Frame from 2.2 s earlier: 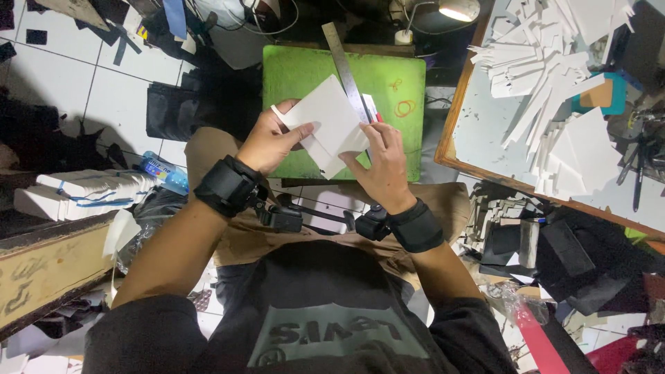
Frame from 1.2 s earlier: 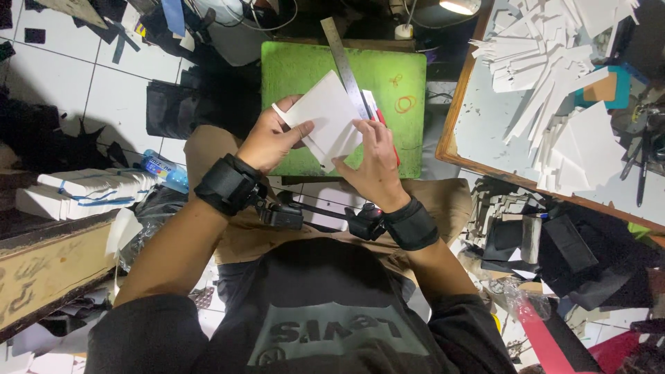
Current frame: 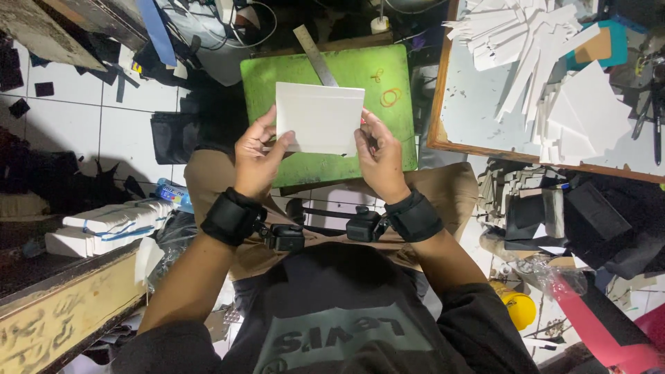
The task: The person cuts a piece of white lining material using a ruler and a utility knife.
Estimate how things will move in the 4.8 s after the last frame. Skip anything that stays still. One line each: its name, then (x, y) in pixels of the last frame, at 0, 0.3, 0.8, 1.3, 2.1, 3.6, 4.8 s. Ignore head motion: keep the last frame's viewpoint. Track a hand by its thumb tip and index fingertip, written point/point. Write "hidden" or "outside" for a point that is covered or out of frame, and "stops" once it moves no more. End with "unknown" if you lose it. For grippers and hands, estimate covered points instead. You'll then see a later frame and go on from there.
stack of white lining sheets: (319, 118) (322, 121) (323, 123) (322, 130) (319, 134) (310, 135) (323, 143)
left hand: (289, 136)/(278, 106) (300, 149)/(282, 109) (301, 149)/(282, 112) (303, 158)/(271, 102) (303, 163)/(274, 106) (290, 157)/(265, 109) (279, 142)/(285, 115)
right hand: (357, 134)/(362, 108) (359, 132)/(363, 108) (359, 135)/(362, 109) (360, 136)/(361, 108) (359, 138)/(359, 111) (353, 139)/(351, 118) (366, 135)/(358, 137)

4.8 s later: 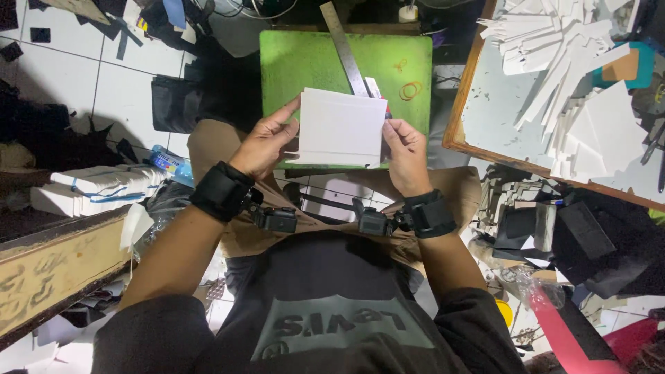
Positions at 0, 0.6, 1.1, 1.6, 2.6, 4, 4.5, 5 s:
stack of white lining sheets: (341, 129) (336, 132) (335, 129) (336, 151) (334, 126) stops
left hand: (297, 121)/(304, 95) (294, 120)/(307, 111) (304, 131)/(308, 106) (315, 143)/(331, 113) (305, 133)/(311, 123) (309, 135)/(315, 124) (308, 129)/(315, 125) (328, 128)/(330, 121)
right hand: (386, 126)/(377, 127) (381, 130)/(371, 133) (377, 132)/(369, 134) (348, 136)/(356, 114) (350, 139)/(364, 107) (350, 145)/(351, 112) (352, 141)/(357, 109) (368, 133)/(361, 130)

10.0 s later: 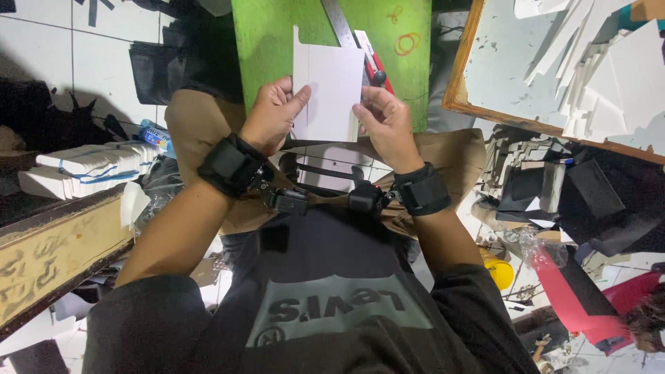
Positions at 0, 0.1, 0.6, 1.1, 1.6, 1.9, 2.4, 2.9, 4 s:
left hand: (309, 87)/(318, 89) (309, 87)/(317, 89) (309, 87)/(315, 89) (313, 88)/(317, 81) (312, 91)/(318, 75) (319, 98)/(322, 81) (317, 98)/(322, 82) (319, 96)/(325, 78) (300, 95)/(292, 53)
right hand: (355, 108)/(355, 90) (355, 108)/(354, 91) (354, 107)/(353, 91) (350, 110)/(353, 98) (374, 101)/(369, 74) (349, 98)/(364, 52) (331, 113)/(337, 86) (334, 119)/(329, 102) (370, 92)/(383, 68)

